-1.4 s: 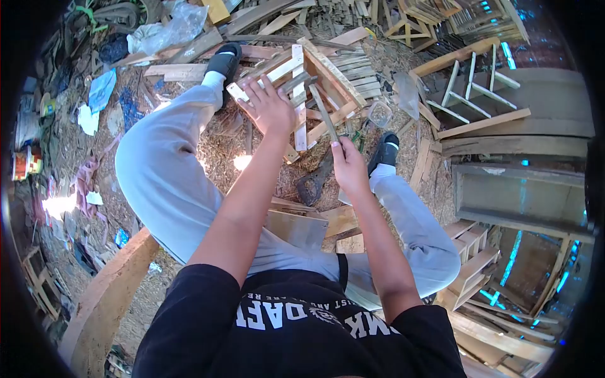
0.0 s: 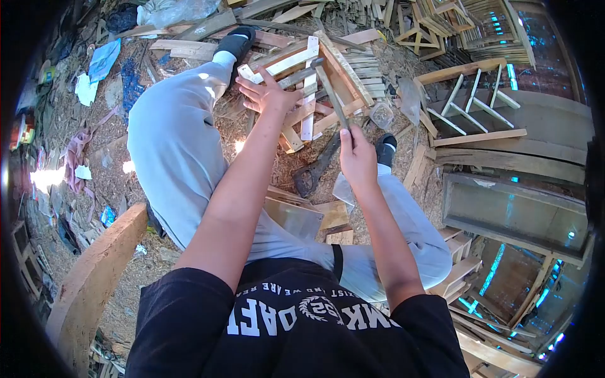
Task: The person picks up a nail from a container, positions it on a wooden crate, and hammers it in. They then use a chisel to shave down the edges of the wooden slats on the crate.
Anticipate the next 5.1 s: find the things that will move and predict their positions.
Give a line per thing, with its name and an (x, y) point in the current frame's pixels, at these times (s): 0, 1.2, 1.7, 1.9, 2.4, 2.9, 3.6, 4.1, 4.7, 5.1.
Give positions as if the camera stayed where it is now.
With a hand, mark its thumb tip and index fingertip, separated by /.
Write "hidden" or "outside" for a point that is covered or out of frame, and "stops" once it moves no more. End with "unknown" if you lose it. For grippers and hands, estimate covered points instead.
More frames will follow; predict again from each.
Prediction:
wooden-handled hammer: (334, 97) (328, 95) (328, 106) (329, 105) (330, 101) (332, 104) (328, 104) (324, 112) (322, 120) (322, 120)
right hand: (343, 131)/(344, 131) (340, 133)/(341, 133) (338, 139)/(339, 138) (339, 139)/(339, 137) (337, 138)/(338, 135) (338, 138)/(340, 138) (334, 139)/(337, 141) (332, 141)/(335, 140) (332, 147)/(337, 147) (330, 148)/(333, 147)

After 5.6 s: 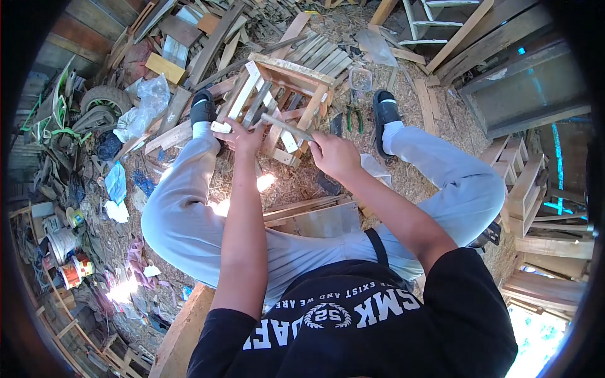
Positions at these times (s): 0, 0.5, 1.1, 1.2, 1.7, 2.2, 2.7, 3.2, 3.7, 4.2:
wooden-handled hammer: (288, 128) (291, 126) (294, 117) (293, 113) (294, 95) (287, 108) (292, 115) (294, 100) (295, 116) (288, 105)
right hand: (315, 142)/(320, 141) (314, 145)/(318, 141) (311, 139)/(317, 142) (311, 136)/(317, 143) (312, 126)/(316, 134) (305, 138)/(314, 143) (309, 136)/(319, 140) (309, 134)/(317, 140) (310, 137)/(320, 139) (301, 137)/(311, 142)

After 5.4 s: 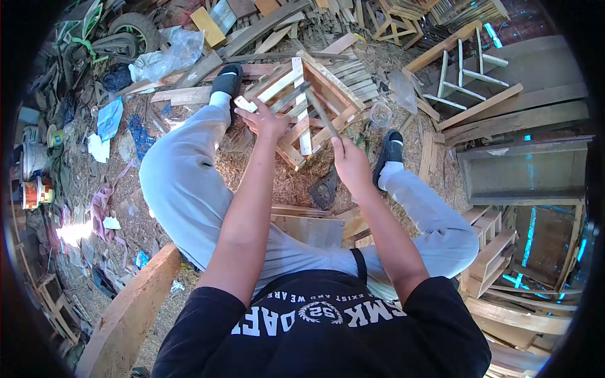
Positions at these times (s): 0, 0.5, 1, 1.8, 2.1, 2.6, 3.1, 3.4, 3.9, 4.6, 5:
wooden-handled hammer: (322, 113) (319, 122) (318, 124) (375, 149) (377, 144) (372, 149) stops
dark hand saw: (328, 181) (328, 181) (328, 181) (328, 181) (328, 181) (336, 164) (331, 170) (331, 171) (357, 165) (360, 165) (349, 153)
slatted wooden crate: (301, 107) (301, 107) (301, 107) (313, 109) (311, 108) (312, 111) (312, 109) (313, 110) (311, 109) (314, 119) (301, 132)
right hand: (332, 142)/(337, 149) (332, 142)/(335, 149) (328, 145)/(335, 152) (363, 165)/(364, 169) (362, 160)/(368, 157) (327, 182)/(328, 179) (315, 195)/(318, 190) (310, 203)/(311, 195) (353, 171)/(364, 165) (376, 199)/(388, 192) (365, 187)/(375, 178)

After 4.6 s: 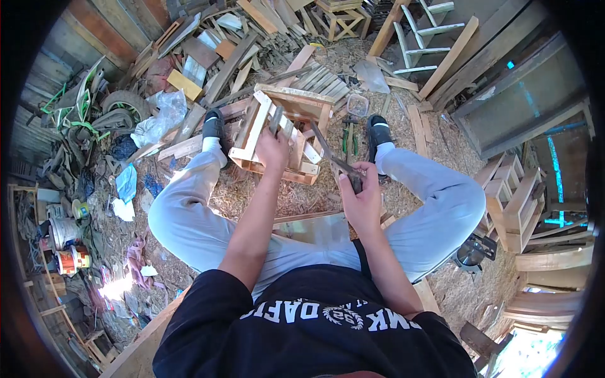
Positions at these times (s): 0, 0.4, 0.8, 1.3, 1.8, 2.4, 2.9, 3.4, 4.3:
dark hand saw: (331, 155) (315, 147) (307, 148) (309, 155) (316, 151) (305, 152) (300, 151) (295, 149) (290, 142)
slatted wooden crate: (283, 130) (278, 145) (276, 143) (285, 140) (293, 144) (286, 145) stops
left hand: (279, 133)/(271, 133) (270, 147)/(262, 150) (256, 132)/(248, 137) (266, 129)/(259, 137) (278, 131)/(270, 137) (264, 129)/(246, 124) (264, 131)/(248, 131) (263, 130)/(247, 127) (265, 124)/(247, 123)
right hand: (342, 176)/(353, 167) (321, 168)/(330, 157) (315, 164)/(317, 154) (320, 173)/(321, 160) (321, 164)/(324, 152) (306, 164)/(309, 154) (296, 159)/(301, 148) (290, 156)/(295, 145) (288, 149)/(293, 142)

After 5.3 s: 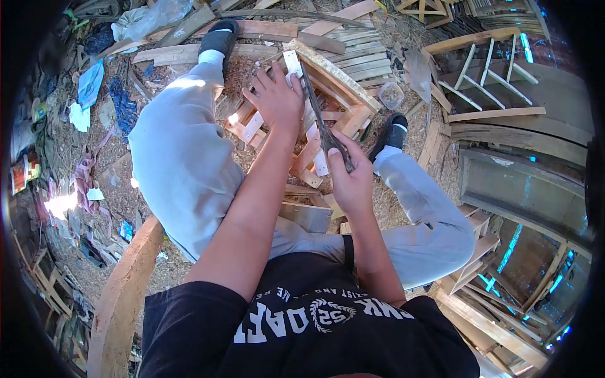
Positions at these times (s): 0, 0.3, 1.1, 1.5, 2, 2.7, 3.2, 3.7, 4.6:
dark hand saw: (320, 121) (320, 124) (322, 126) (322, 125) (320, 127) (318, 127) (323, 133) (322, 122) (330, 121)
slatted wooden crate: (307, 107) (307, 107) (307, 107) (307, 107) (307, 107) (307, 107) (307, 107) (312, 114) (320, 114)
right hand: (329, 150)/(331, 136) (327, 157)/(331, 139) (329, 155)/(331, 136) (329, 158)/(332, 140) (327, 161)/(330, 144) (323, 159)/(328, 139) (328, 164)/(332, 143) (327, 160)/(330, 143) (332, 159)/(334, 140)

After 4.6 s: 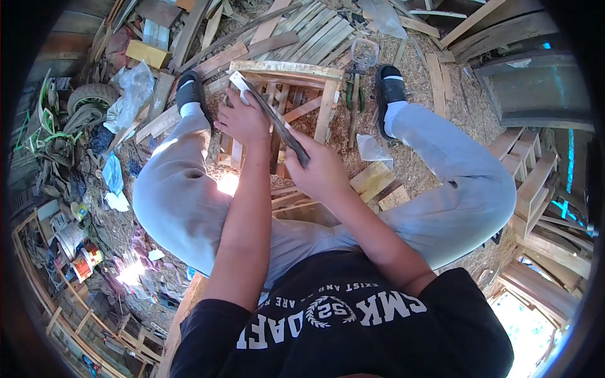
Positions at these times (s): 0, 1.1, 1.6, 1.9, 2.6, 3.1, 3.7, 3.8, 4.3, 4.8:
right hand: (292, 154)/(293, 134) (288, 150)/(290, 130) (298, 163)/(301, 142) (298, 161)/(300, 139) (297, 162)/(299, 141) (286, 151)/(290, 130) (290, 153)/(293, 132) (285, 145)/(288, 123) (302, 165)/(303, 145) (287, 136)/(289, 120)

